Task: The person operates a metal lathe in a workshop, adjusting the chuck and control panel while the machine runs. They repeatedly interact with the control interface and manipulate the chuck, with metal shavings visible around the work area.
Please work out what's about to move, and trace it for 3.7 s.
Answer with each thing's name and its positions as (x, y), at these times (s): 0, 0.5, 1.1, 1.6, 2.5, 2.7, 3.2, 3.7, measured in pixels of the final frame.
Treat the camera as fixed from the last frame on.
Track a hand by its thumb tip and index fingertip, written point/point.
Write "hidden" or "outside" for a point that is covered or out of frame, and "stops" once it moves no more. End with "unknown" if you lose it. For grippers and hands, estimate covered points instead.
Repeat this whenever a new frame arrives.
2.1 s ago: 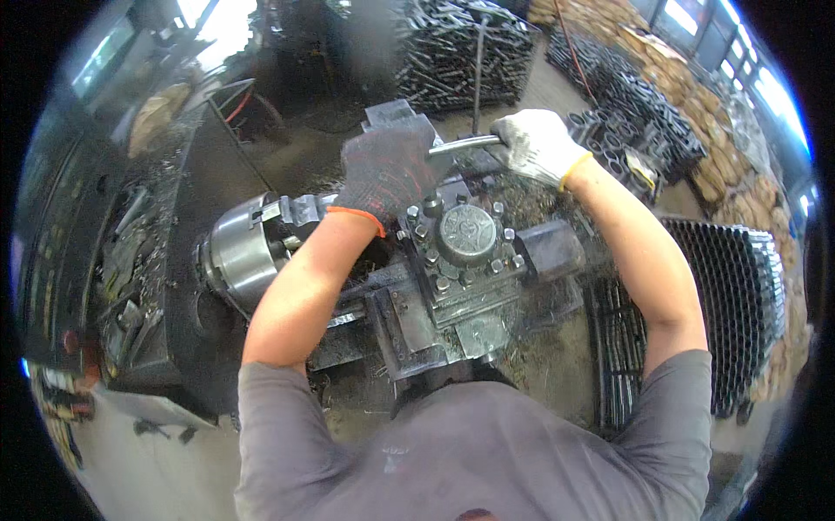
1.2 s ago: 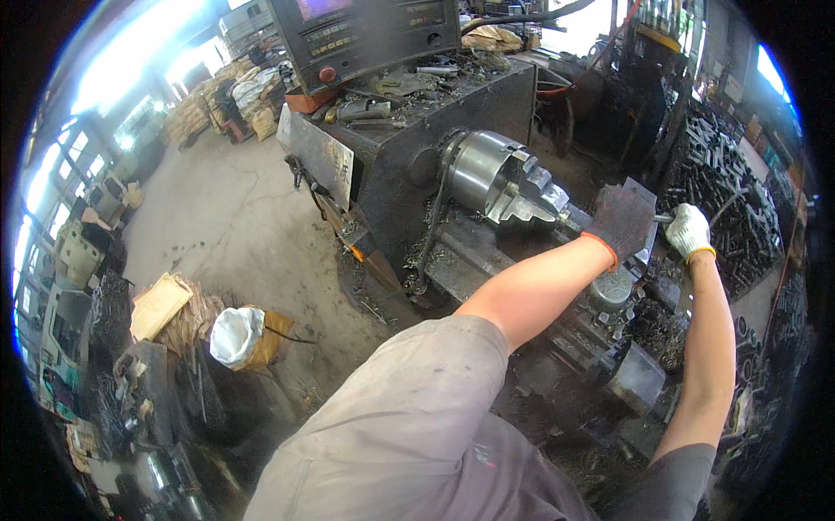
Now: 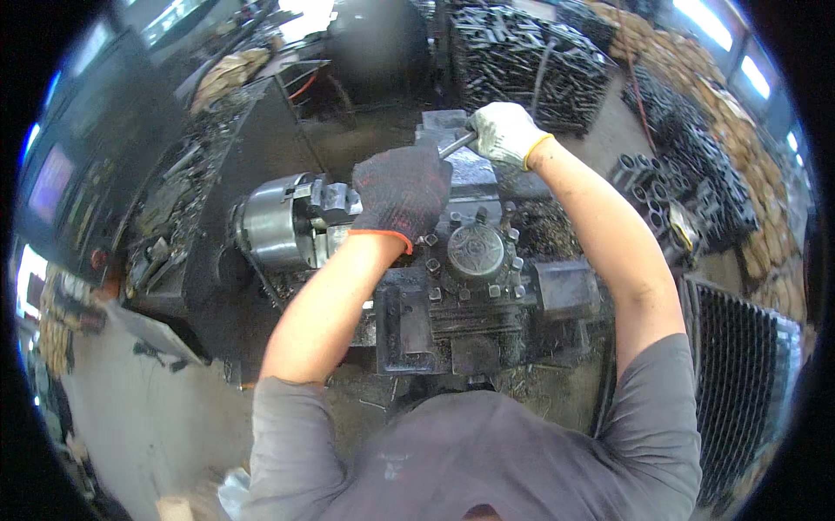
steel T-handle wrench: (453, 147) (425, 150) (407, 153) (427, 157) (469, 144) (486, 159) (506, 160) (513, 152)
left hand: (446, 170)/(420, 164) (441, 180)/(402, 174) (410, 176)/(388, 179) (410, 177)/(391, 165) (461, 157)/(437, 153) (478, 176)/(448, 167) (476, 169)/(464, 155) (480, 157)/(469, 146)
right hand: (478, 137)/(478, 134) (427, 143)/(439, 135) (423, 132)/(424, 131) (463, 146)/(464, 143) (504, 138)/(507, 139) (525, 153)/(532, 155) (549, 177)/(557, 174) (549, 164)/(563, 163)

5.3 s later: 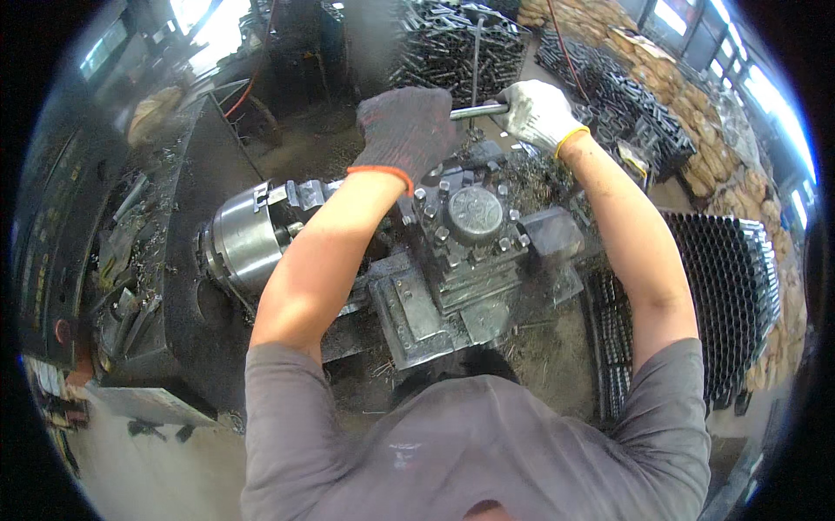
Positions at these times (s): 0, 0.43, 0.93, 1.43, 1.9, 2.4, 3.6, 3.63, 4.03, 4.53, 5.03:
steel T-handle wrench: (468, 112) (424, 137) (427, 135) (431, 133) (434, 132) (470, 136) (487, 126) (483, 128) (446, 131) (478, 130) (464, 118)
left hand: (448, 125)/(430, 116) (410, 152)/(394, 150) (397, 127)/(376, 120) (396, 91)/(372, 86) (418, 143)/(403, 138) (455, 138)/(439, 130) (370, 462)/(369, 461) (368, 452)/(368, 452) (380, 383)/(379, 377) (451, 158)/(440, 146) (435, 140)/(424, 132)
right hand: (495, 112)/(503, 111) (451, 122)/(457, 123) (461, 100)/(465, 99) (461, 72)/(467, 70) (473, 128)/(475, 127) (512, 139)/(515, 141) (505, 149)/(521, 138) (488, 157)/(510, 140) (415, 148)/(426, 135) (484, 133)/(494, 125) (493, 113)/(496, 113)

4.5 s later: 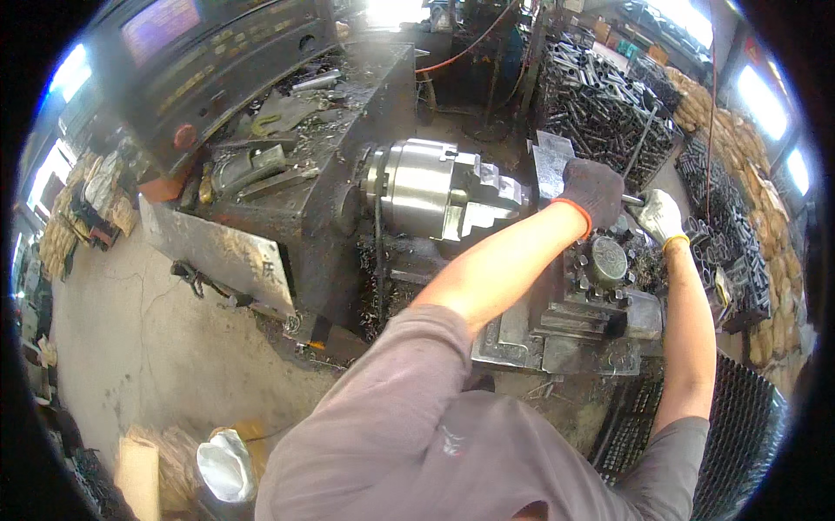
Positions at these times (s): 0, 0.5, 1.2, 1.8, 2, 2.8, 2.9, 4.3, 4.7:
steel T-handle wrench: (628, 199) (621, 184) (595, 181) (298, 119) (288, 119) (292, 128) stops
left hand: (606, 209)/(599, 196) (599, 189)/(592, 179) (602, 202)/(583, 184) (275, 145)/(269, 140) (274, 138)/(262, 139) (274, 72)/(247, 58) (276, 63)/(248, 47) (272, 49)/(257, 27) (292, 62)/(265, 44)
right hand: (630, 204)/(638, 202) (643, 192)/(644, 193) (621, 189)/(623, 188) (600, 222)/(604, 211) (602, 225)/(605, 220) (602, 229)/(609, 224) stops

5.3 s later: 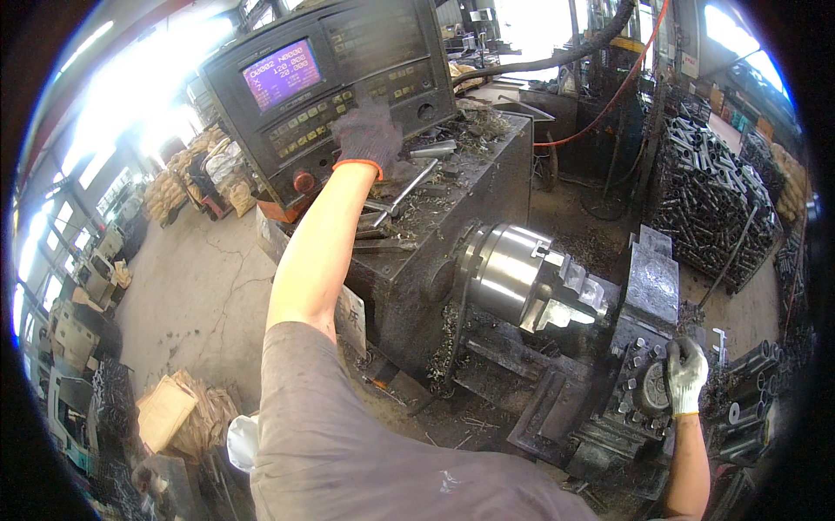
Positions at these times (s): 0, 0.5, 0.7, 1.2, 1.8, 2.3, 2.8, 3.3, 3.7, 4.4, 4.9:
left hand: (395, 125)/(377, 104) (399, 111)/(382, 79) (401, 136)/(382, 113) (369, 149)/(354, 126) (366, 143)/(344, 122) (375, 146)/(352, 127) (374, 142)/(352, 136) (363, 140)/(344, 119) (369, 138)/(349, 120) (366, 145)/(353, 122) (376, 130)/(358, 113)
right hand: (673, 346)/(680, 342) (673, 349)/(681, 344) (672, 350)/(681, 344) (673, 347)/(683, 339) (666, 342)/(671, 343) (671, 345)/(680, 342) (661, 338)/(669, 334) (653, 336)/(658, 337) (653, 336)/(657, 337) (657, 335)/(663, 335) (654, 333)/(662, 330)

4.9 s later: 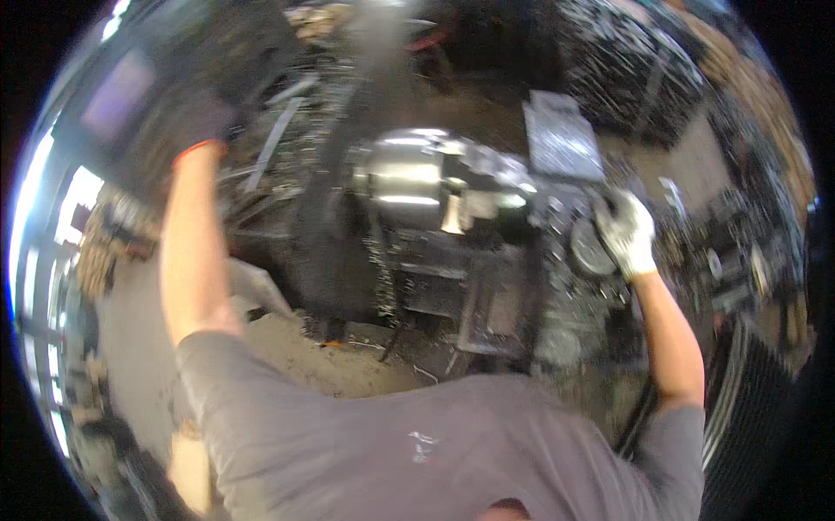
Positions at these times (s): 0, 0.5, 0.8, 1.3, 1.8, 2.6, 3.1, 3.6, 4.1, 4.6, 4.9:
left hand: (229, 99)/(208, 91) (224, 95)/(202, 84) (225, 96)/(198, 81) (230, 106)/(214, 84) (242, 95)/(217, 81) (226, 95)/(201, 86) (240, 105)/(224, 99) (249, 90)/(224, 82) (248, 90)/(218, 83) (229, 97)/(207, 91) (227, 89)/(204, 87)
right hand: (596, 198)/(604, 193) (589, 197)/(596, 197) (589, 192)/(594, 193) (595, 186)/(600, 186) (595, 187)/(601, 189) (588, 186)/(592, 186) (592, 183)/(598, 179) (596, 184)/(602, 181) (593, 182)/(601, 182) (593, 181)/(600, 175) (587, 182)/(593, 184)

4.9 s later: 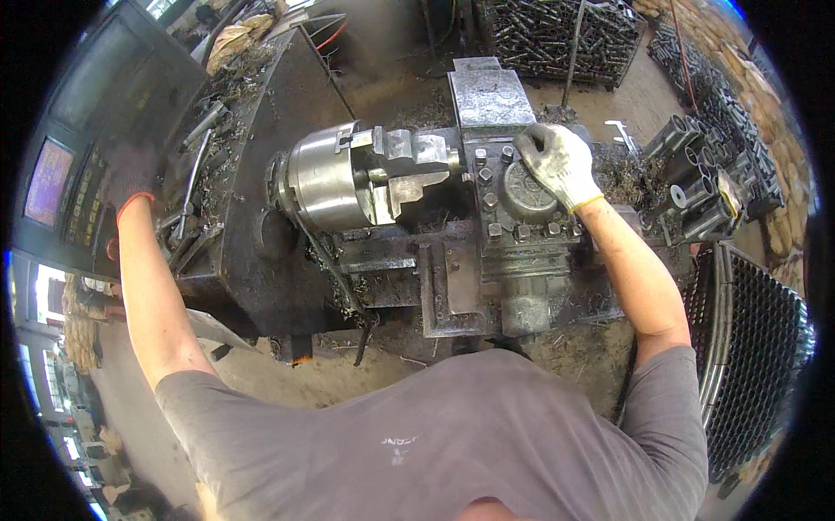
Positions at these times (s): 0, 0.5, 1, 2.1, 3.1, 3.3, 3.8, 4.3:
left hand: (144, 141)/(124, 144) (157, 142)/(131, 144) (155, 144)/(133, 137) (151, 142)/(127, 138) (138, 146)/(115, 142) (140, 146)/(116, 145) (150, 140)/(127, 138) (214, 129)/(189, 104)

